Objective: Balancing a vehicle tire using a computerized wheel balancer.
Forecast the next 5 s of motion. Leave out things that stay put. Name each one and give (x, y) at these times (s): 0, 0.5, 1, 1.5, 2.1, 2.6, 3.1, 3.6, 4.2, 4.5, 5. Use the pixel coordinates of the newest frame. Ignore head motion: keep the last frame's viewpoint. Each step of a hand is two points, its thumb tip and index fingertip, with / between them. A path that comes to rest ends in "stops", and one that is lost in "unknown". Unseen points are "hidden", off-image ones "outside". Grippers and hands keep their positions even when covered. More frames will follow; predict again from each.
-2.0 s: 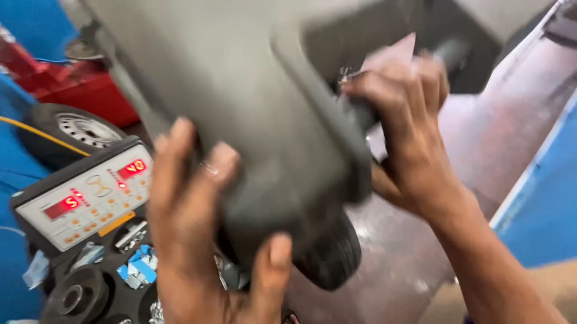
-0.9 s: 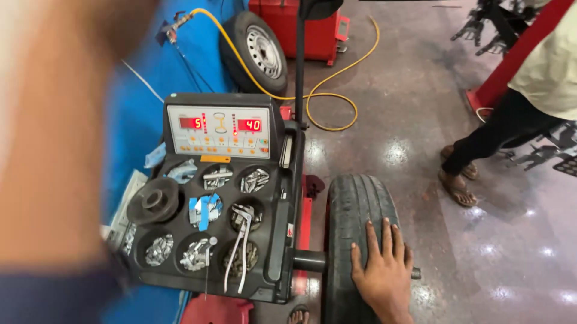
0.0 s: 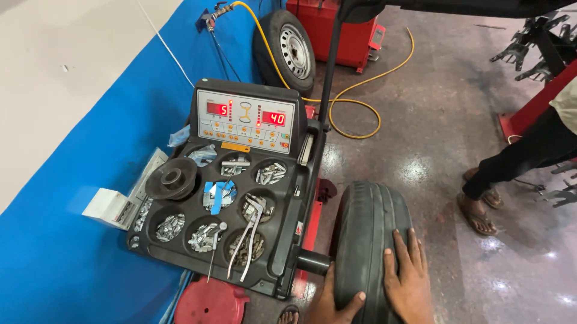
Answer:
car tire on steel rim: (374, 257) (367, 255) (366, 253) (364, 253) (364, 254) (364, 254) (358, 256) (364, 238) stops
metal wheel weight pliers: (248, 232) (248, 232) (248, 232) (248, 232) (248, 232) (248, 232) (255, 223) (291, 239) (323, 279) (309, 273) (318, 280)
left hand: (361, 298)/(329, 264) (362, 303)/(328, 265) (370, 292)/(354, 257) (369, 264)/(354, 232) (370, 276)/(356, 245) (367, 270)/(355, 238) (257, 254)/(244, 243) (277, 273)/(280, 265) (177, 225)/(180, 224) (189, 177)/(192, 174) (187, 195)/(170, 168)
right hand: (387, 254)/(396, 233) (384, 265)/(395, 243) (386, 267)/(395, 243) (387, 249)/(395, 226) (398, 229)/(407, 213) (390, 232)/(392, 221) (333, 263)/(332, 247) (291, 262)/(289, 259) (315, 305)/(311, 304) (299, 294)/(297, 295) (310, 304)/(309, 304)

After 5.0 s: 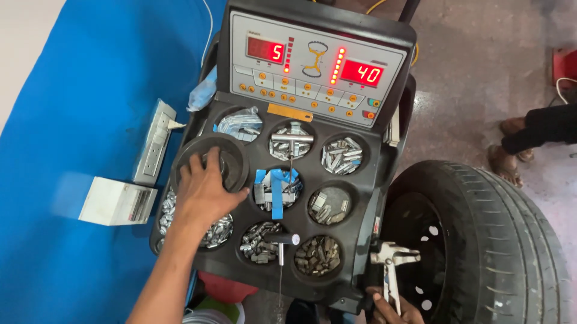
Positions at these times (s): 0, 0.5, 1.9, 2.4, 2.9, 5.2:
metal wheel weight pliers: (391, 277) (380, 274) hidden hidden (427, 264) outside
long silver clip-on wheel weight: hidden hidden hidden hidden (387, 198) (518, 318)
left hand: (246, 191)/(212, 146) (246, 194)/(212, 150) (350, 148)/(352, 145) (353, 149)/(354, 139) (388, 202)/(386, 193) (511, 316)/(510, 302)

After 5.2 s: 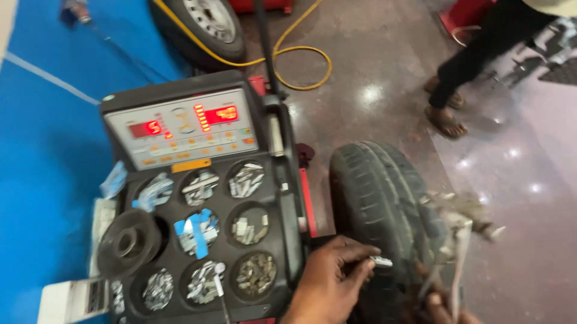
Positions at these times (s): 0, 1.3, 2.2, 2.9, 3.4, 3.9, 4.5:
car tire on steel rim: (389, 232) (389, 232) (389, 232) (389, 232) (382, 213) (399, 238) (395, 250)
metal wheel weight pliers: (455, 257) (476, 246) (416, 241) (439, 230) (496, 186) (453, 212) (398, 205)
long silver clip-on wheel weight: (380, 262) (434, 215) (434, 196) hidden hidden hidden hidden
left hand: (372, 263)/(375, 251) (431, 205)/(431, 213) (434, 191)/(436, 186) (436, 191)/(435, 185) (400, 209)/(398, 183) outside outside
right hand: (449, 296)/(440, 276) (470, 271)/(465, 263) (488, 263)/(466, 262) (463, 276)/(471, 262) (500, 242)/(519, 214) (446, 246)/(457, 245) (420, 249)/(440, 245)

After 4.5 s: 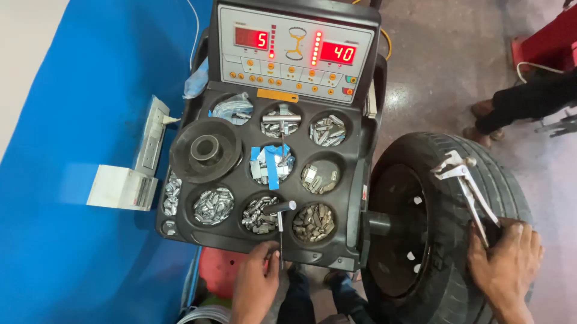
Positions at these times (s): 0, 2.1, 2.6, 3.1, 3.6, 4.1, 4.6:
car tire on steel rim: (446, 229) hidden hidden hidden (465, 214) (467, 188) (451, 192)
metal wheel weight pliers: (469, 191) hidden hidden hidden (483, 204) (481, 164) (374, 204)
small silver clip-on wheel weight: hidden hidden hidden (191, 126) (247, 200) (369, 257) (362, 257)
left hand: (276, 253)/(278, 246) (207, 136)/(201, 116) (199, 129)/(198, 119) (188, 131)/(185, 123) (246, 204)/(244, 194) (367, 258)/(361, 248) (360, 265)/(352, 254)

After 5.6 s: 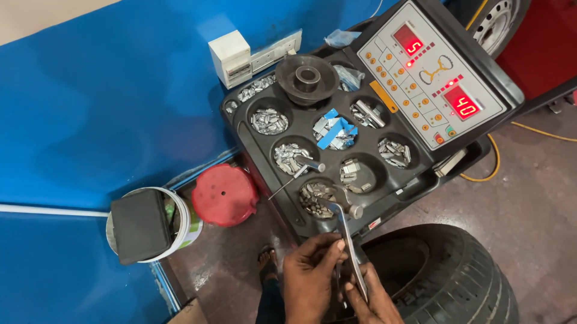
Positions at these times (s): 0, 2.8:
left hand: (342, 245)/(342, 239) (356, 292)/(367, 291)

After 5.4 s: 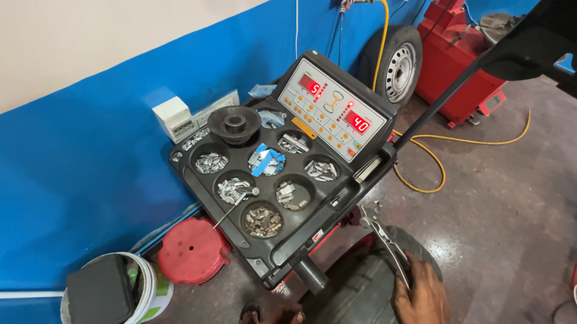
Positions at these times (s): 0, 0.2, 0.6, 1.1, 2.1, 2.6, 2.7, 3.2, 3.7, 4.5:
car tire on steel rim: (374, 283) (374, 284) (374, 284) (371, 275) (369, 273) (365, 283) (361, 284) (357, 281) (360, 271) (360, 271)
metal wheel weight pliers: (386, 238) (382, 238) (382, 239) (381, 234) (378, 231) (388, 239) (400, 236) (400, 223) (361, 230) (349, 235)
small silver clip-on wheel weight: hidden hidden (316, 313) (314, 315) hidden hidden (315, 314) (352, 300) (357, 294) (361, 295)
left hand: (300, 318)/(295, 309) (300, 309)/(296, 304) (312, 309)/(310, 303) (313, 306)/(309, 306) (307, 307)/(312, 313) unknown
right hand: (400, 279)/(408, 249) (395, 277)/(404, 249) (396, 276)/(405, 248) (394, 268)/(404, 242) (390, 265)/(399, 241) (396, 272)/(409, 256) (403, 275)/(412, 259) (395, 261)/(401, 246) (381, 253)/(374, 239) (364, 231)/(346, 241)

